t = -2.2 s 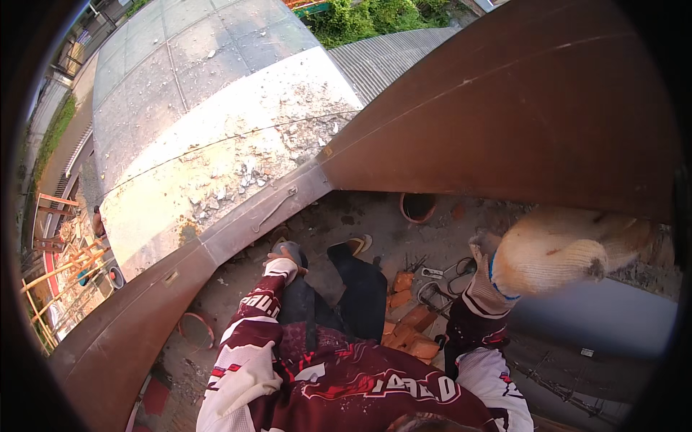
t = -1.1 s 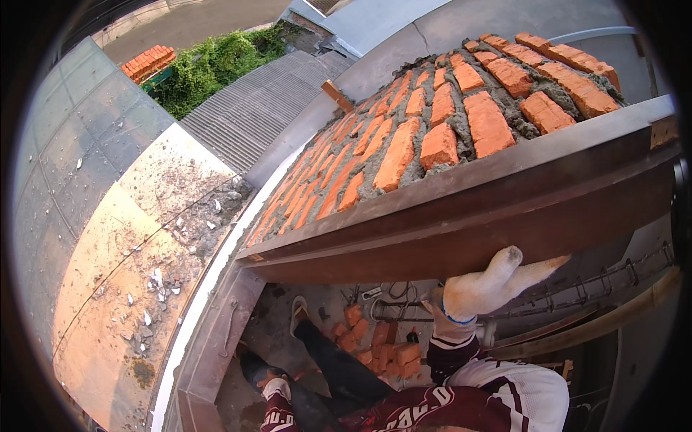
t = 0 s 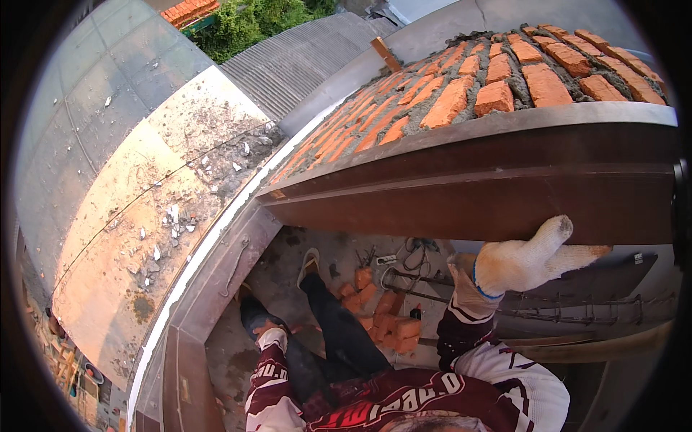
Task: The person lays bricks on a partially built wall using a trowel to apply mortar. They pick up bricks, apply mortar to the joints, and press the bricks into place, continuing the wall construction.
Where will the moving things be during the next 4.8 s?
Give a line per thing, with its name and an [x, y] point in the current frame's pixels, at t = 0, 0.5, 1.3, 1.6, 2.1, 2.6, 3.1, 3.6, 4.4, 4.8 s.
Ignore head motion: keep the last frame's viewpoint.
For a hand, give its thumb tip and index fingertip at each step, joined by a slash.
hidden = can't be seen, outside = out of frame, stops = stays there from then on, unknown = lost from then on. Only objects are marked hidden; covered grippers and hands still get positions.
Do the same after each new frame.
left hand: [271, 323]/[250, 335] [277, 317]/[265, 315] [247, 298]/[236, 296] [231, 318]/[225, 318] [264, 315]/[257, 314] [293, 279]/[281, 279] [333, 193]/[321, 187] [366, 153]/[353, 150] [352, 205]/[342, 208] [360, 233]/[350, 228]
right hand: [569, 212]/[607, 222] [530, 245]/[568, 221] [349, 312]/[352, 316] [366, 327]/[366, 328] [382, 297]/[380, 302] [405, 255]/[403, 257] [407, 248]/[404, 252] [403, 265]/[393, 272] [386, 330]/[392, 345] [403, 330]/[399, 343]

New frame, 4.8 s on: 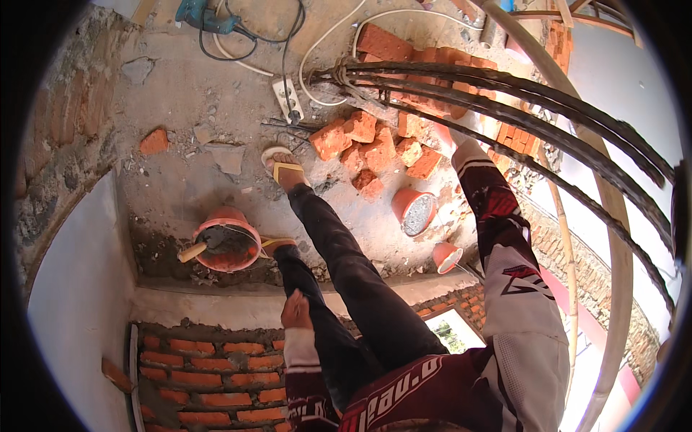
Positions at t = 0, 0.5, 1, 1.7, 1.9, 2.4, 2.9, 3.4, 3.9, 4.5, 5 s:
orange brick with pale flecks: hidden [369, 233] [247, 337] hidden hidden hidden hidden hidden hidden hidden hidden
full orange brick: hidden hidden hidden [376, 223] [262, 369] outside hidden hidden hidden hidden hidden
left hand: [304, 299]/[295, 290] [348, 243]/[364, 224] [244, 337]/[238, 341] unknown
right hand: [458, 108]/[474, 105] [425, 241]/[389, 228] [472, 115]/[491, 106] [299, 254]/[287, 214] outside/[239, 388] unknown

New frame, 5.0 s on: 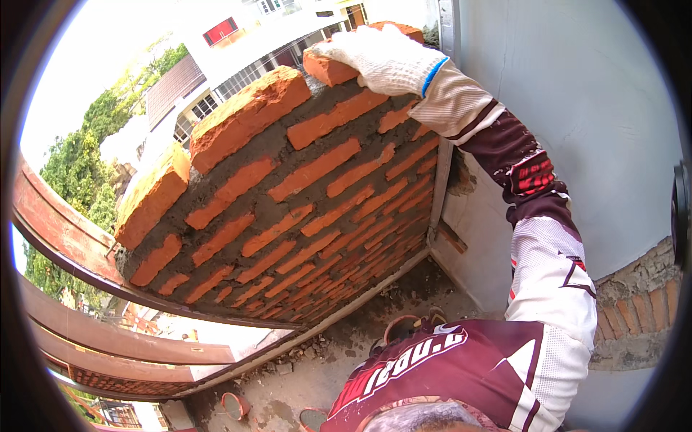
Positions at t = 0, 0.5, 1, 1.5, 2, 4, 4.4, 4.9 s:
orange brick with pale flecks: hidden hidden hidden hidden hidden [394, 327] [405, 357] [409, 404]
right hand: [365, 77]/[321, 48] [310, 48]/[311, 35] [332, 43]/[331, 36] [317, 42]/[324, 39] [369, 234]/[367, 213] [400, 318]/[401, 322] [407, 352]/[412, 351] [437, 330]/[438, 324]

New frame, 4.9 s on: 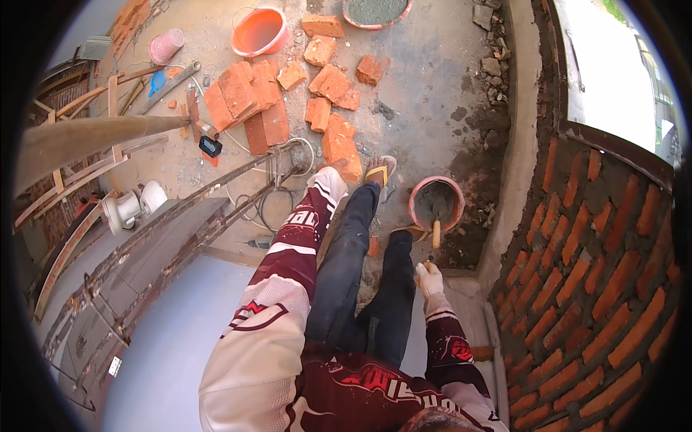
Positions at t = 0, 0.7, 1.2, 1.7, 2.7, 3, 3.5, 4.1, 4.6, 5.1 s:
orange brick with pale flecks: [342, 154] [321, 117] [317, 118] [299, 105] [364, 160] [358, 158] [350, 104] [346, 111] [350, 107] [357, 106]
broken orange half brick: [335, 85] [335, 85] [335, 85] [335, 85] [335, 85] [330, 88] [355, 65] [331, 82] [338, 75] [343, 64]
left hand: [347, 159]/[341, 167] [317, 129]/[319, 131] [302, 130]/[308, 131] [291, 109]/[281, 118] [359, 172]/[349, 181] [353, 171]/[344, 177] [341, 114]/[335, 118] [339, 116]/[344, 117] [342, 112]/[349, 119] [348, 119]/[352, 123]
right hand: [418, 264]/[421, 262] [414, 255]/[417, 254] [437, 225]/[441, 225] [444, 220]/[447, 219] [350, 95]/[358, 77] [330, 95]/[349, 83] [358, 73]/[375, 59] [341, 96]/[343, 72] [343, 88]/[351, 62] [345, 82]/[358, 57]

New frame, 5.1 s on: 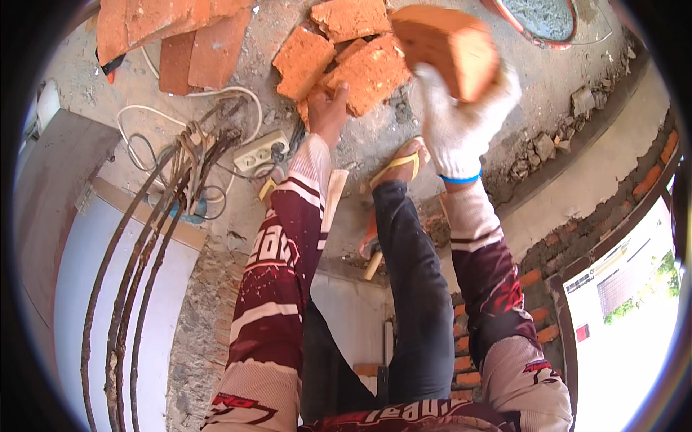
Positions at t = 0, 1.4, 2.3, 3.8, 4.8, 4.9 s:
orange brick with pale flecks: [368, 73] [420, 243] outside outside outside outside
broken orange half brick: [446, 49] [460, 192] hidden hidden hidden hidden
left hand: [343, 88]/[344, 92] [267, 278]/[236, 220] outside/[428, 424] outside outside outside
right hand: [416, 77]/[479, 60] [406, 277]/[416, 255] outside outside outside/[381, 431] outside/[380, 427]

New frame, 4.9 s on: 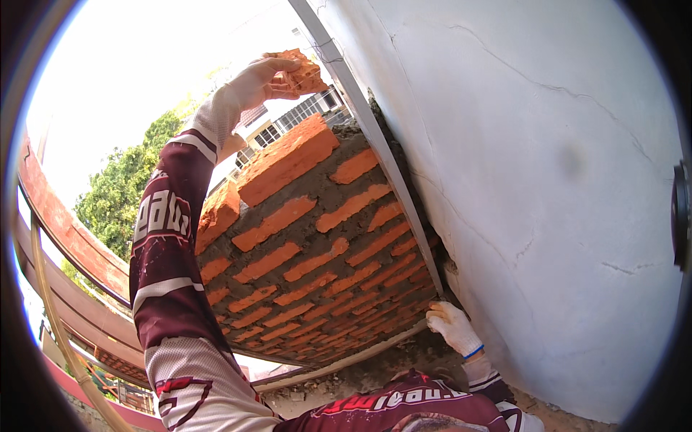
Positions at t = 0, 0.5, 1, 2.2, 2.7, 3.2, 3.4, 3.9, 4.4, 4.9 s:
orange brick with pale flecks: [296, 73] [330, 96] [342, 111] [347, 112] stops
left hand: [295, 61]/[293, 62] [328, 77]/[335, 88] [339, 100]/[336, 108] [339, 97]/[339, 98] [344, 98]/[340, 98] [277, 52]/[279, 53] [329, 115]/[327, 110] [329, 76]/[323, 84] [350, 81]/[345, 82] [347, 87]/[344, 87]
right hand: [430, 320]/[430, 308] [432, 320]/[432, 308] [434, 321]/[435, 309] [432, 325]/[433, 315] [433, 326]/[434, 318] [429, 330]/[429, 321] [433, 330]/[434, 322] [439, 331]/[441, 323] [446, 330]/[448, 322] [438, 330]/[441, 320]

